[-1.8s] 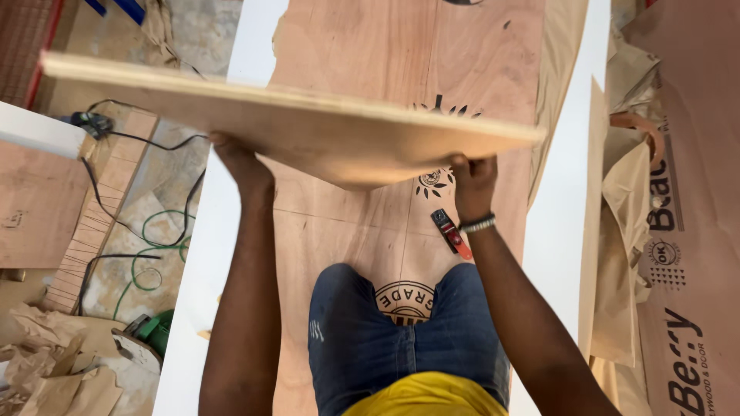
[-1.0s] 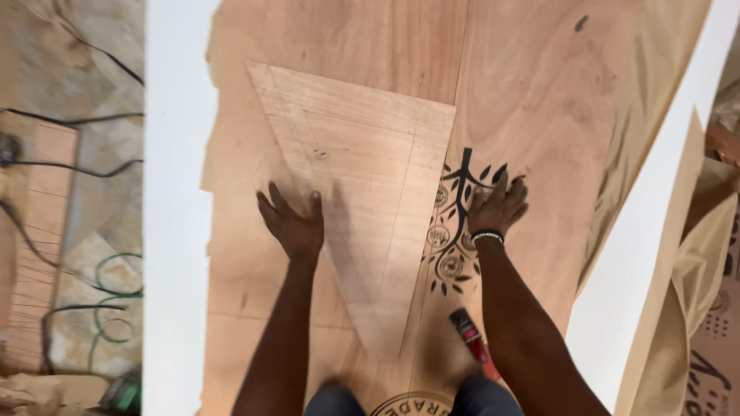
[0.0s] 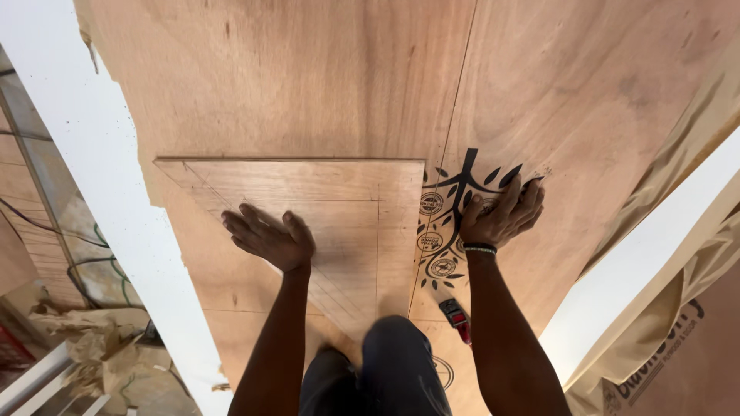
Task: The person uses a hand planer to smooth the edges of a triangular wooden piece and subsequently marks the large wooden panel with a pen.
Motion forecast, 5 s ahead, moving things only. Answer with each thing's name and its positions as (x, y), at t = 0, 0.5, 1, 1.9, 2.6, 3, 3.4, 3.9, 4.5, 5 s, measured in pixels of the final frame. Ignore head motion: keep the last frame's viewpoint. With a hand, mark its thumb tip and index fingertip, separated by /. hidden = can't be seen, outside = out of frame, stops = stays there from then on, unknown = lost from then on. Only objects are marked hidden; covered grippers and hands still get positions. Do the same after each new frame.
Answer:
triangular plywood piece with one white face: (324, 225) (339, 223) (330, 224) (329, 219) (334, 251) stops
grey pen: hidden hidden hidden hidden (146, 156) (180, 160) (172, 163) (413, 213) (463, 201) (252, 175)
left hand: (288, 208)/(241, 202) (287, 210)/(236, 205) (247, 207)/(209, 211) (109, 164)/(132, 162) (120, 157)/(136, 155) (125, 158)/(140, 155) (125, 160)/(147, 158) (143, 167)/(172, 173) (147, 170)/(175, 174) (148, 164)/(170, 164)
right hand: (481, 192)/(519, 176) (481, 187)/(521, 173) (377, 121)/(392, 105) (261, 168)/(263, 159) (134, 155)/(135, 148) (170, 159)/(165, 151) (169, 165)/(163, 155) (405, 213)/(401, 204) (453, 196)/(456, 197) (250, 180)/(239, 169)

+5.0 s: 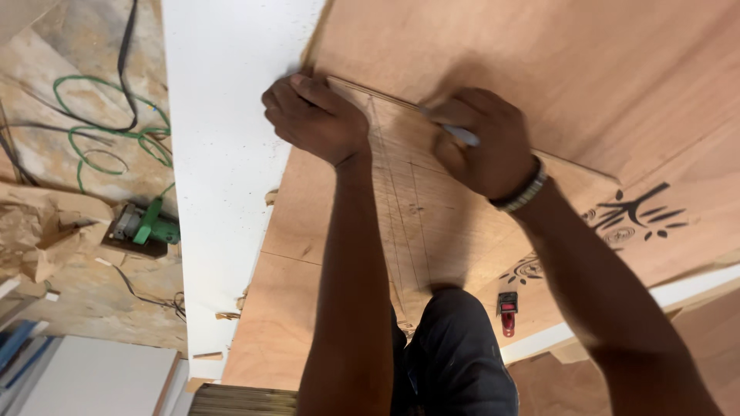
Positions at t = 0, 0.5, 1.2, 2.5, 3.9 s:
triangular plywood piece with one white face: (434, 202) (434, 202) (434, 202) (434, 202) (447, 163)
grey pen: (451, 127) (367, 89) (516, 160) (720, 221) hidden
left hand: (295, 81)/(309, 81) (297, 77)/(306, 79) (290, 92)/(310, 92) (269, 87)/(283, 89) (331, 143)/(317, 100)
right hand: (444, 131)/(436, 116) (363, 94)/(351, 82) (506, 158)/(498, 145) (706, 210)/(707, 201) (511, 300)/(512, 294)

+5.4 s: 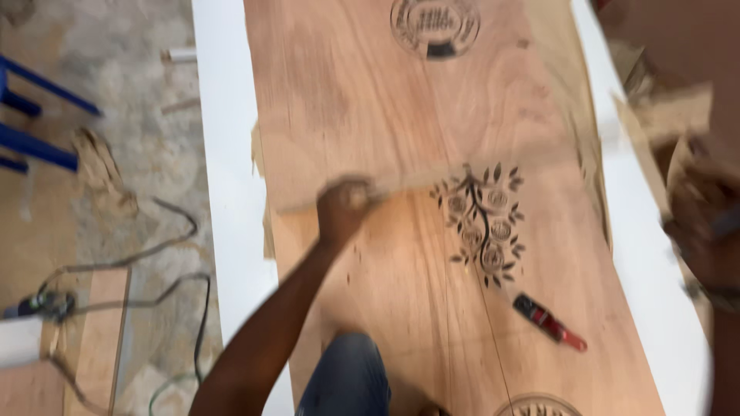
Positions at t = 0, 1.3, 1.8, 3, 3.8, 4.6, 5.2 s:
triangular plywood piece with one white face: (462, 168) (391, 153) (394, 163) (393, 169) (402, 176) (400, 179) (388, 175)
grey pen: hidden (502, 142) (495, 146) (500, 154) (505, 156) stops
left hand: (384, 196)/(370, 181) (305, 211)/(295, 200) (307, 208)/(299, 200) (308, 209)/(304, 204) (303, 219)/(298, 210) (307, 214)/(301, 206) (313, 213)/(308, 202)

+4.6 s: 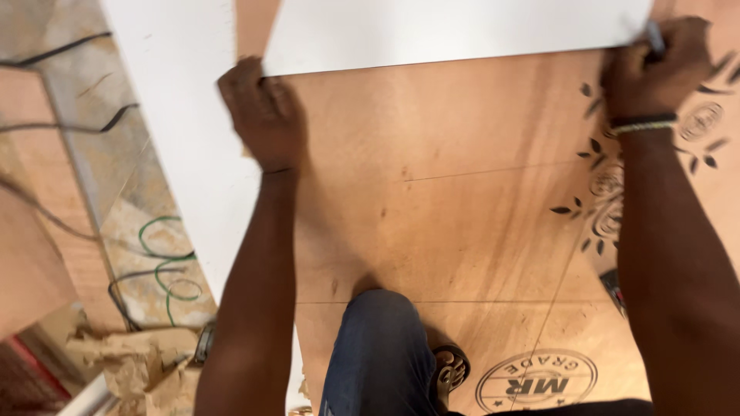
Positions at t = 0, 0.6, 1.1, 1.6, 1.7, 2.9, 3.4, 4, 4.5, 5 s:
triangular plywood piece with one white face: (445, 29) (437, 17) (444, 29) (455, 35) (457, 36) (431, 32) (433, 37) (433, 34) (428, 37) (435, 40)
grey pen: (654, 38) (654, 45) (645, 46) (645, 39) (648, 39) (642, 47) (641, 52) (641, 59) (636, 69) (640, 63)
left hand: (269, 79)/(258, 60) (282, 75)/(273, 53) (280, 77)/(272, 56) (269, 88)/(258, 70) (269, 88)/(259, 72) (282, 88)/(273, 71) (280, 90)/(269, 72) (283, 85)/(280, 72) (279, 88)/(275, 71) (285, 90)/(279, 73)
right hand: (657, 48)/(649, 48) (656, 50)/(652, 52) (652, 59)/(646, 54) (652, 57)/(644, 56) (658, 56)/(647, 57) (651, 58)/(646, 57) (649, 56)/(643, 58) (647, 67)/(644, 70) (632, 82)/(639, 74) (631, 73)/(635, 71)

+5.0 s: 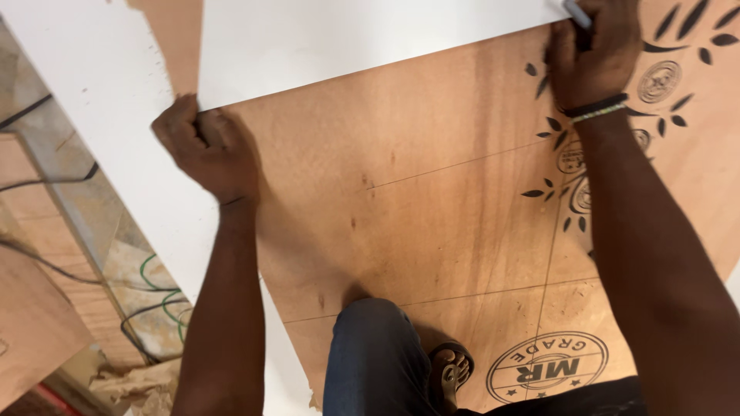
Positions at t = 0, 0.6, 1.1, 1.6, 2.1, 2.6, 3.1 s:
triangular plywood piece with one white face: (353, 32) (361, 50) (359, 57) (355, 57) (354, 59) (344, 53) (325, 48)
grey pen: (577, 14) (587, 8) (588, 13) (586, 16) (588, 24) (579, 27) (532, 22)
left hand: (210, 115)/(197, 100) (210, 120)/(186, 109) (211, 123)/(188, 114) (213, 125)/(191, 116) (210, 129)/(191, 114) (212, 132)/(180, 104) (238, 142)/(203, 111)
right hand: (571, 26)/(573, 23) (578, 23)/(581, 14) (578, 26)/(582, 20) (585, 32)/(583, 28) (586, 39)/(584, 42) (582, 41)/(577, 33) (554, 44)/(539, 1)

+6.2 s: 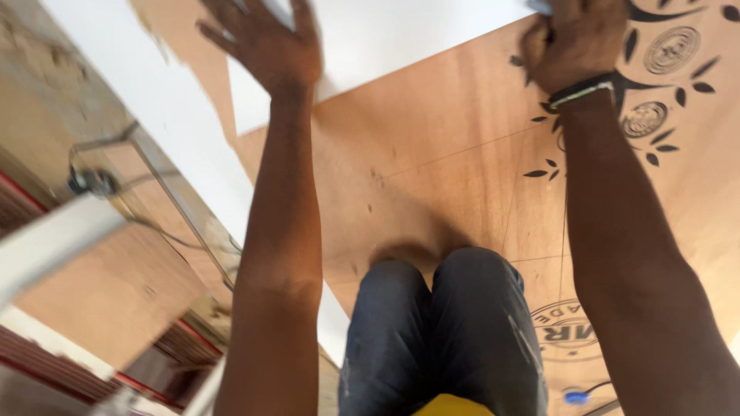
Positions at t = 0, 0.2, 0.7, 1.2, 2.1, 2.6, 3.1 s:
grey pen: (540, 6) outside hidden hidden (486, 110) (485, 88) (498, 101)
left hand: outside (288, 28)/(221, 4) outside (217, 52)/(160, 49) (277, 19)/(210, 7) (287, 32)/(218, 21) (291, 14)/(218, 3)
right hand: (553, 24)/outside (574, 14)/outside unknown

